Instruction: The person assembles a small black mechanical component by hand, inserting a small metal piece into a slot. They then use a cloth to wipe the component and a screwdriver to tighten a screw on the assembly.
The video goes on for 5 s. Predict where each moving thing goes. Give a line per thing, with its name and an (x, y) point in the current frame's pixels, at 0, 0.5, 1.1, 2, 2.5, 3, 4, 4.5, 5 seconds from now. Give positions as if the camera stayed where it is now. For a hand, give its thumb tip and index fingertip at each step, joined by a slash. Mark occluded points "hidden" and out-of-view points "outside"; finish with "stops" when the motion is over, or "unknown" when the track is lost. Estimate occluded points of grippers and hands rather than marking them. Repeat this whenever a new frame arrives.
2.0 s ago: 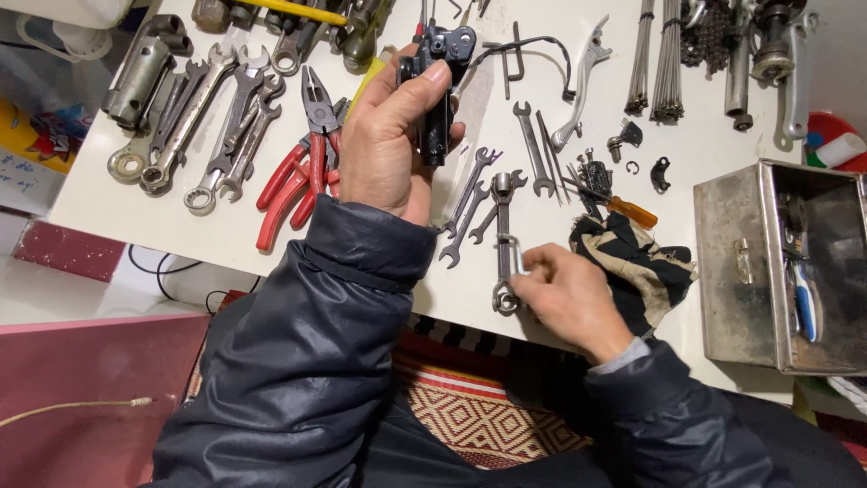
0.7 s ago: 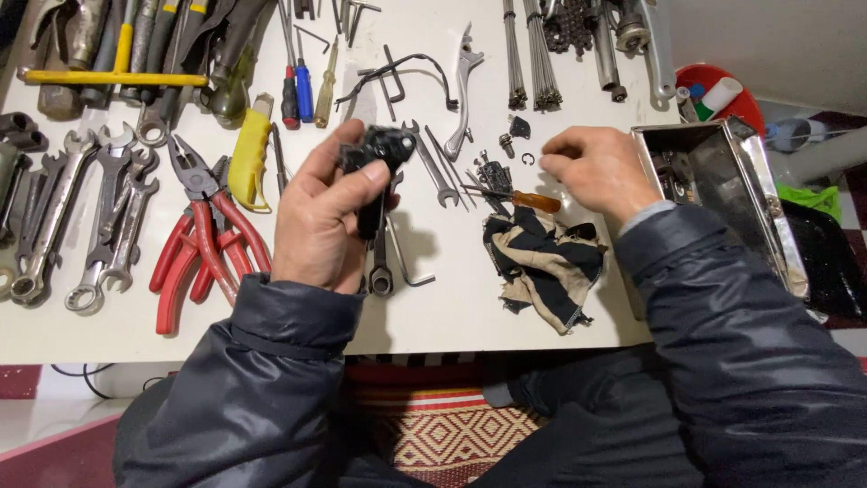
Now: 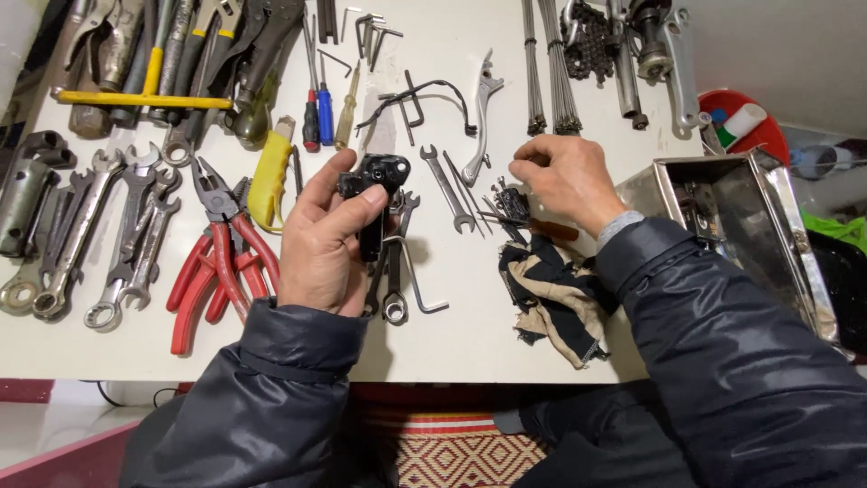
black brake master cylinder body: (375, 194) (369, 194) (376, 196) (396, 200) (392, 209) (440, 236) (437, 217) (435, 239) (444, 232)
black reservoir cover: (511, 205) (511, 205) (511, 199) (508, 205) (525, 201) (478, 230) (488, 229) (472, 238) (463, 238)
left hand: (378, 192)/(355, 155) (370, 195)/(352, 155) (377, 197)/(363, 158) (399, 200)/(380, 167) (418, 214)/(368, 170) (466, 265)/(434, 189) (442, 229)/(412, 161) (420, 208)/(438, 169) (435, 221)/(436, 169)
right hand: (515, 162)/(516, 159) (510, 164)/(512, 165) (496, 207)/(525, 191) (500, 218)/(519, 201) (516, 198)/(524, 172) (477, 233)/(465, 202) (491, 225)/(477, 197) (475, 237)/(478, 212) (467, 234)/(473, 213)

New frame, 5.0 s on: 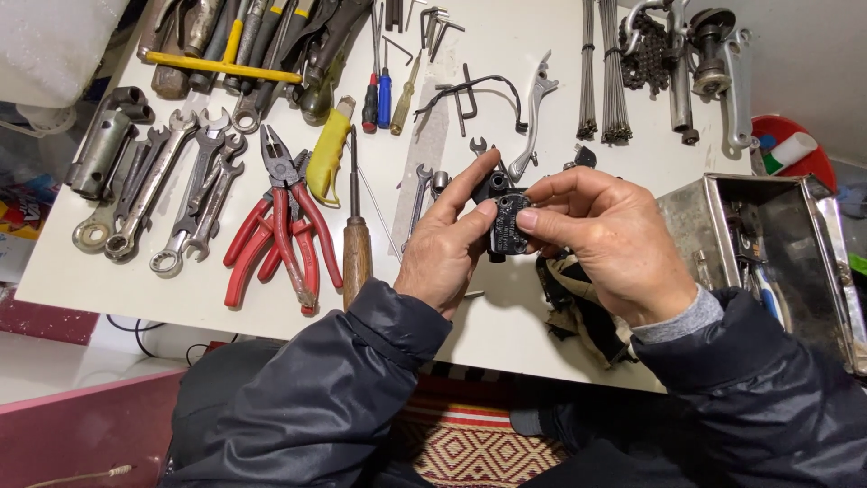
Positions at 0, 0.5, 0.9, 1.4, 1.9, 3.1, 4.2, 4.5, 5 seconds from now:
black brake master cylinder body: (496, 214) (499, 208) (500, 208) (503, 208) (502, 209) (502, 216) (516, 226) (452, 191) (464, 201)
black reservoir cover: (511, 224) (511, 221) (513, 221) (516, 219) (514, 218) (517, 223) (529, 230) (463, 183) (474, 196)
left hand: (491, 202)/(495, 154) (493, 202)/(495, 158) (493, 201)/(497, 164) (499, 206)/(500, 164) (498, 206)/(494, 165) (499, 208)/(502, 168) (529, 245)/(509, 189) (471, 193)/(421, 162) (484, 208)/(433, 175)
right hand: (520, 216)/(527, 198) (520, 213)/(521, 190) (521, 213)/(521, 189) (527, 210)/(524, 188) (512, 259)/(522, 180) (519, 258)/(525, 191) (530, 226)/(525, 194) (623, 166)/(621, 153) (556, 193)/(557, 186)

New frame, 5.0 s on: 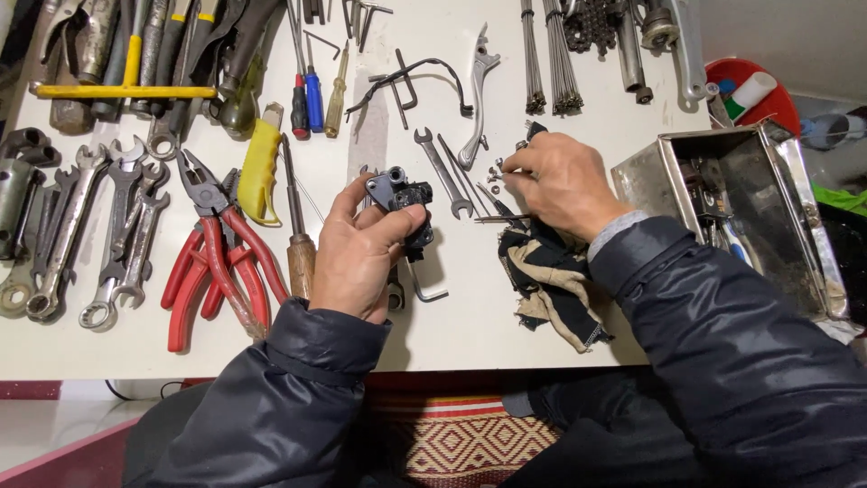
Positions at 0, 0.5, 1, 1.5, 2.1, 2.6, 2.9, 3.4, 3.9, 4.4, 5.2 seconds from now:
black brake master cylinder body: (404, 206) (415, 216) (419, 214) (422, 216) (428, 216) (431, 211) (433, 211) (423, 215) (420, 212) (421, 212) (399, 206)
black reservoir cover: (413, 199) (425, 210) (431, 211) (433, 212) (440, 215) (442, 214) (452, 206) hidden hidden hidden (412, 209)
small silver screw: (494, 190) hidden hidden hidden (491, 190) (474, 207) (447, 224) (437, 219) (431, 212) (432, 213) (399, 199)
left hand: (422, 213)/(370, 180) (435, 220)/(383, 185) (437, 225)/(388, 189) (439, 225)/(389, 190) (448, 232)/(396, 189) (457, 234)/(400, 184) (450, 238)/(391, 177) (450, 234)/(396, 176) (450, 230)/(395, 175) (448, 233)/(395, 178) (418, 209)/(370, 189)
right hand: (508, 179)/(508, 170) (502, 181)/(499, 174) (495, 181)/(488, 182) (494, 186)/(490, 181) (497, 187)/(494, 186) (479, 194)/(480, 176) (461, 226)/(470, 201) (449, 214)/(471, 194) (448, 209)/(468, 190) (449, 215)/(461, 192) (516, 179)/(509, 170)

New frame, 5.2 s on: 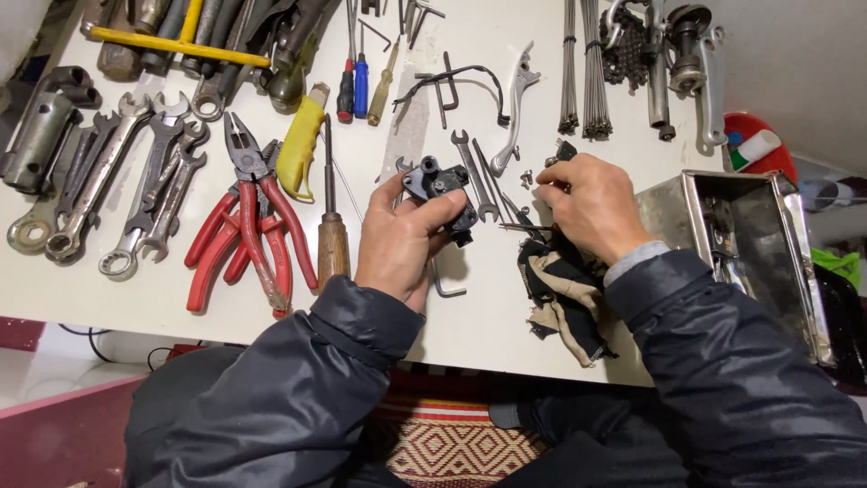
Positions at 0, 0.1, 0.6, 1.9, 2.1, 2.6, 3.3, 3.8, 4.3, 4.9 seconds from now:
black brake master cylinder body: (442, 194) (441, 196) (443, 197) (445, 195) (444, 195) (446, 196) (448, 198) (465, 202) stops
black reservoir cover: (454, 198) (453, 196) (457, 195) (461, 194) (462, 192) (466, 194) (466, 195) (482, 204) hidden hidden
small silver screw: (448, 186) (441, 188) (440, 189) (445, 184) (446, 183) (453, 187) (455, 192) (474, 197) (485, 207) (480, 203)
small silver screw: (526, 178) (526, 178) (524, 189) (484, 209) (480, 212) (477, 222) (481, 224) hidden hidden hidden
left hand: (467, 197)/(411, 175) (466, 202)/(410, 178) (467, 198)/(417, 181) (469, 189)/(416, 179) (471, 188)/(418, 177) (475, 193)/(419, 177) (475, 198)/(420, 180) (491, 206)/(428, 180) (500, 225)/(435, 178) (500, 226)/(433, 176)
right hand: (546, 189)/(540, 179) (540, 192)/(532, 181) (532, 193)/(528, 192) (491, 208)/(484, 197) (487, 213)/(486, 201) (479, 218)/(478, 213) (487, 216)/(496, 225) (494, 192)/(495, 186) (494, 199)/(494, 208) (492, 195)/(500, 215)

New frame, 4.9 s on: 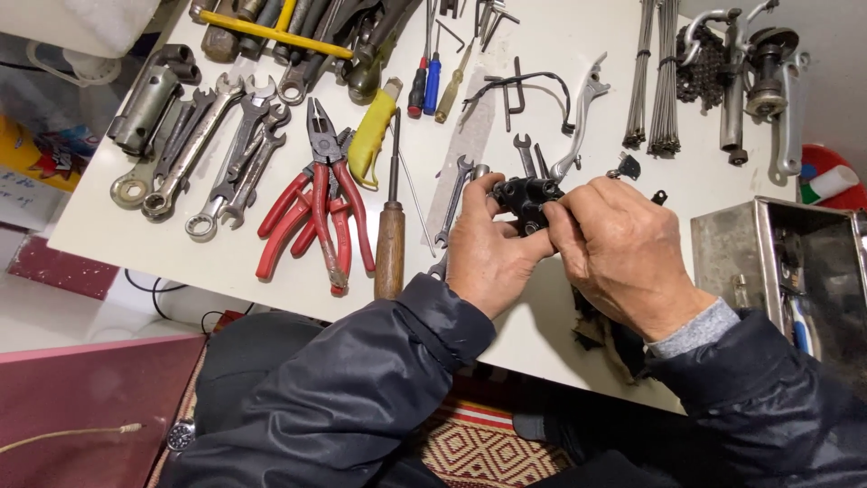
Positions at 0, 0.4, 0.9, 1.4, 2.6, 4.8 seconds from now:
wooden-handled screwdriver: (392, 207) (392, 207) (392, 207) (395, 195) (799, 243) (743, 251)
left hand: (562, 230)/(497, 176) (555, 230)/(493, 174) (507, 209)/(495, 177) (457, 194)/(439, 166) (559, 220)/(499, 177) (547, 224)/(495, 172)
right hand: (559, 199)/(563, 219) (549, 205)/(557, 211) (458, 232)/(457, 212) (400, 244)/(393, 250) outside (846, 312)/outside

